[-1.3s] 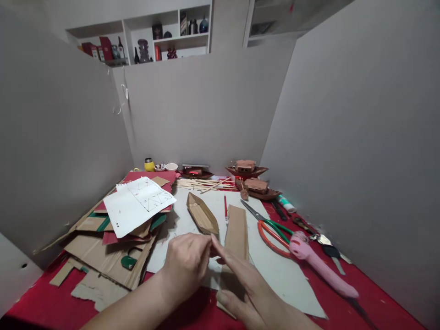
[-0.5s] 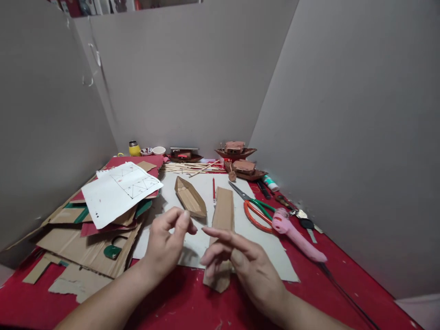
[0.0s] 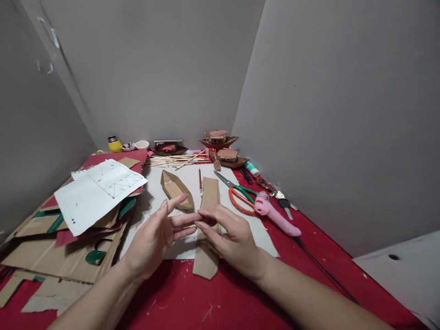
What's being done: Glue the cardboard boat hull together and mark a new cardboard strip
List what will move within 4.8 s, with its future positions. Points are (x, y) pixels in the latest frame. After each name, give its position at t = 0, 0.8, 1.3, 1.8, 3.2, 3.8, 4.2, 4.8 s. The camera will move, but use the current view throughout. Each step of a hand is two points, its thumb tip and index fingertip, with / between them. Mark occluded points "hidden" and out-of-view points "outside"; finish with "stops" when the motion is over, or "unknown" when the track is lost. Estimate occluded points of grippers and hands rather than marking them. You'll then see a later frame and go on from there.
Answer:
long cardboard strip: (208, 220) (208, 220) (208, 221) (215, 220) (213, 192) (210, 199) (207, 203) (193, 210)
left hand: (167, 198)/(186, 195) (193, 223)/(203, 208) (197, 224)/(186, 232) (208, 242)/(201, 228) (185, 234)/(201, 228) (191, 245)/(207, 240) (185, 240)/(200, 237) (204, 234)/(204, 235)
right hand: (200, 223)/(196, 215) (205, 226)/(203, 228) (214, 204)/(220, 200) (209, 207)/(214, 185) (221, 189)/(222, 167) (217, 191)/(220, 166) (217, 193)/(222, 167) (202, 209)/(207, 177)

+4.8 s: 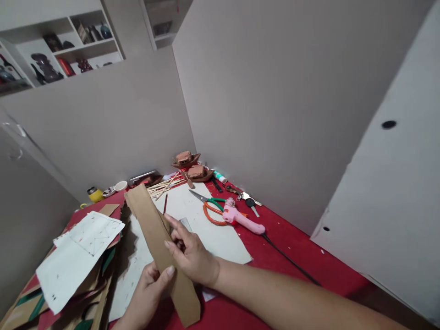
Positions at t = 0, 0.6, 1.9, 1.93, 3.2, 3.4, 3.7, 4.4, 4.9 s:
long cardboard strip: (161, 247) (146, 243) (190, 259) (192, 261) (193, 256) (187, 255) (184, 259) (173, 254) (173, 254)
clear plastic ruler: (196, 257) (196, 257) (217, 249) (218, 250) (216, 250) (213, 255) (209, 250) (167, 266) (167, 258)
red pencil: (166, 204) (166, 204) (166, 204) (166, 204) (166, 204) (166, 204) (166, 204) (163, 201) (159, 183)
left hand: (174, 267)/(179, 267) (162, 260)/(169, 261) (182, 258)/(181, 243) (182, 258)/(182, 244) (161, 283)/(163, 254) (182, 279)/(176, 244) (181, 265)/(180, 245) (160, 246)/(162, 260) (160, 246)/(165, 252)
right hand: (168, 244)/(164, 213) (184, 224)/(187, 227) (193, 230)/(195, 224) (193, 230)/(195, 225) (203, 228)/(199, 230) (198, 230)/(195, 233) (192, 220)/(191, 226) (158, 217)/(157, 212) (155, 192)/(156, 190)

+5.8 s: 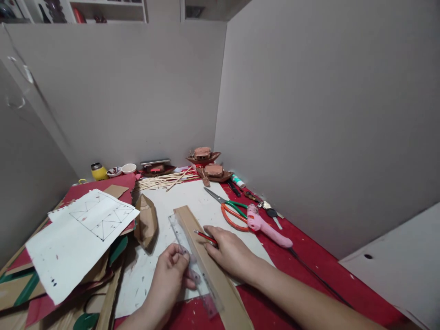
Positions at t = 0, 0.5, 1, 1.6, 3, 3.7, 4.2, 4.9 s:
clear plastic ruler: (192, 261) (200, 258) (201, 241) (198, 243) (200, 242) stops
red pencil: (207, 237) (222, 225) (221, 234) (220, 234) (221, 231) (218, 238) (216, 241) (216, 242)
left hand: (195, 249)/(188, 258) (202, 246)/(185, 236) (199, 266)/(194, 251) (210, 285)/(202, 246) (207, 275)/(206, 240) (209, 274)/(208, 237) (207, 268)/(207, 239) (214, 278)/(208, 234)
right hand: (208, 243)/(201, 232) (216, 227)/(209, 224) (216, 236)/(208, 232) (216, 235)/(208, 234) (216, 232)/(208, 233) (216, 240)/(206, 239) (214, 244)/(202, 237) (214, 246)/(202, 239)

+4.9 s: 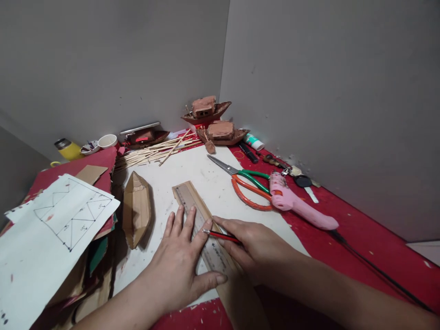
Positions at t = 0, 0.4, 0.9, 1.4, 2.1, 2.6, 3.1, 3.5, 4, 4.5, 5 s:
long cardboard strip: (216, 247) (216, 247) (216, 247) (216, 247) (216, 247) (216, 247) (216, 247) (216, 247) (216, 247) (211, 245) (206, 239)
clear plastic ruler: (201, 229) (201, 229) (203, 227) (203, 225) (204, 226) (204, 226) (204, 225) (203, 227) (201, 230) (193, 214) (185, 210)
red pencil: (224, 237) (224, 237) (225, 235) (336, 241) (290, 304) (282, 305) (294, 301) (302, 293) (337, 304) (323, 298) (316, 300)
left hand: (222, 280)/(212, 221) (219, 275)/(211, 223) (218, 272)/(213, 222) (215, 269)/(213, 222) (215, 271)/(213, 222) (216, 276)/(213, 221) (217, 276)/(213, 222) unknown
right hand: (221, 240)/(205, 229) (221, 240)/(208, 231) (220, 239)/(206, 228) (287, 220)/(253, 245) (244, 296)/(233, 300) (242, 296)/(233, 304) (251, 289)/(249, 305) (263, 280)/(266, 302) (267, 270)/(254, 273) (258, 270)/(246, 271) (259, 262)/(240, 261)

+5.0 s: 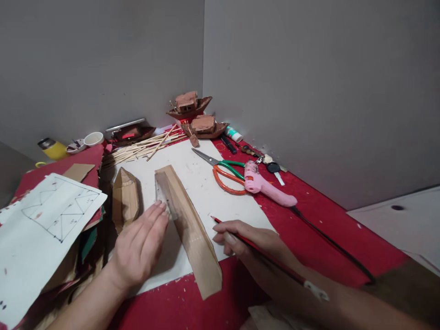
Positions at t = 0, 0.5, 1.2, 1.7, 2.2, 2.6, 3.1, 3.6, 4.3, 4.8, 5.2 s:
clear plastic ruler: (165, 197) (220, 247) (197, 216) (200, 226) (199, 233) (198, 228) (198, 227) stops
red pencil: (265, 257) (248, 213) (277, 231) (235, 236) (231, 239) (239, 235) (273, 242) (232, 245) (238, 252) (253, 254) (275, 255)
left hand: (159, 235)/(175, 215) (204, 315)/(229, 313) (182, 229)/(186, 207) (181, 237)/(185, 228) (178, 247)/(187, 241) (172, 245)/(183, 233) (169, 242)/(186, 225) (172, 240)/(185, 227) (174, 239)/(185, 229) (174, 239)/(186, 224) (174, 236)/(185, 220)
right hand: (226, 234)/(213, 236) (220, 218)/(220, 226) (227, 217)/(226, 217) (226, 225)/(214, 216) (229, 226)/(212, 221) (229, 222)/(217, 208) (227, 231)/(213, 230) (204, 243)/(195, 246) (206, 245)/(196, 244) (216, 241)/(209, 245) (226, 236)/(217, 235)

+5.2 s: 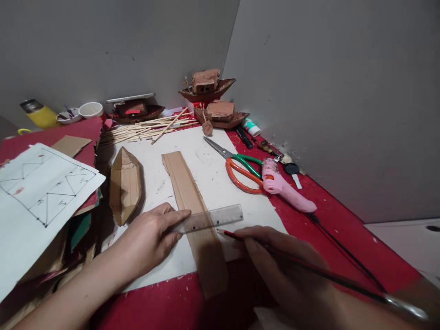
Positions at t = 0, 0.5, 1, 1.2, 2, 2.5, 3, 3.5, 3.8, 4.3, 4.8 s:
long cardboard strip: (195, 215) (195, 215) (194, 220) (194, 218) (215, 222) (209, 232) (199, 250) (194, 249) (192, 235) stops
clear plastic ruler: (207, 219) (181, 191) (219, 209) (211, 209) (226, 226) (224, 209) (206, 229) (194, 183) (193, 168) (213, 166) (191, 110)
red pencil: (309, 268) (276, 242) (260, 198) (235, 189) (233, 198) (238, 203) (227, 224) (214, 180) (207, 162) (212, 119) (221, 111)
left hand: (179, 229)/(192, 213) (176, 210)/(174, 208) (187, 237)/(190, 216) (190, 245)/(183, 206) (186, 237)/(185, 204) (188, 229)/(185, 196) (181, 220)/(177, 188) (180, 220)/(172, 189) (180, 219)/(174, 190) (174, 197)/(163, 177) (187, 102)/(174, 118)
right hand: (244, 237)/(231, 234) (235, 219)/(221, 214) (215, 190)/(211, 188) (206, 183)/(203, 184) (208, 196)/(219, 206) (210, 195)/(215, 205) (199, 222)/(210, 229) (195, 183)/(205, 189) (192, 170)/(204, 171) (186, 124)/(191, 138) (176, 101)/(189, 117)

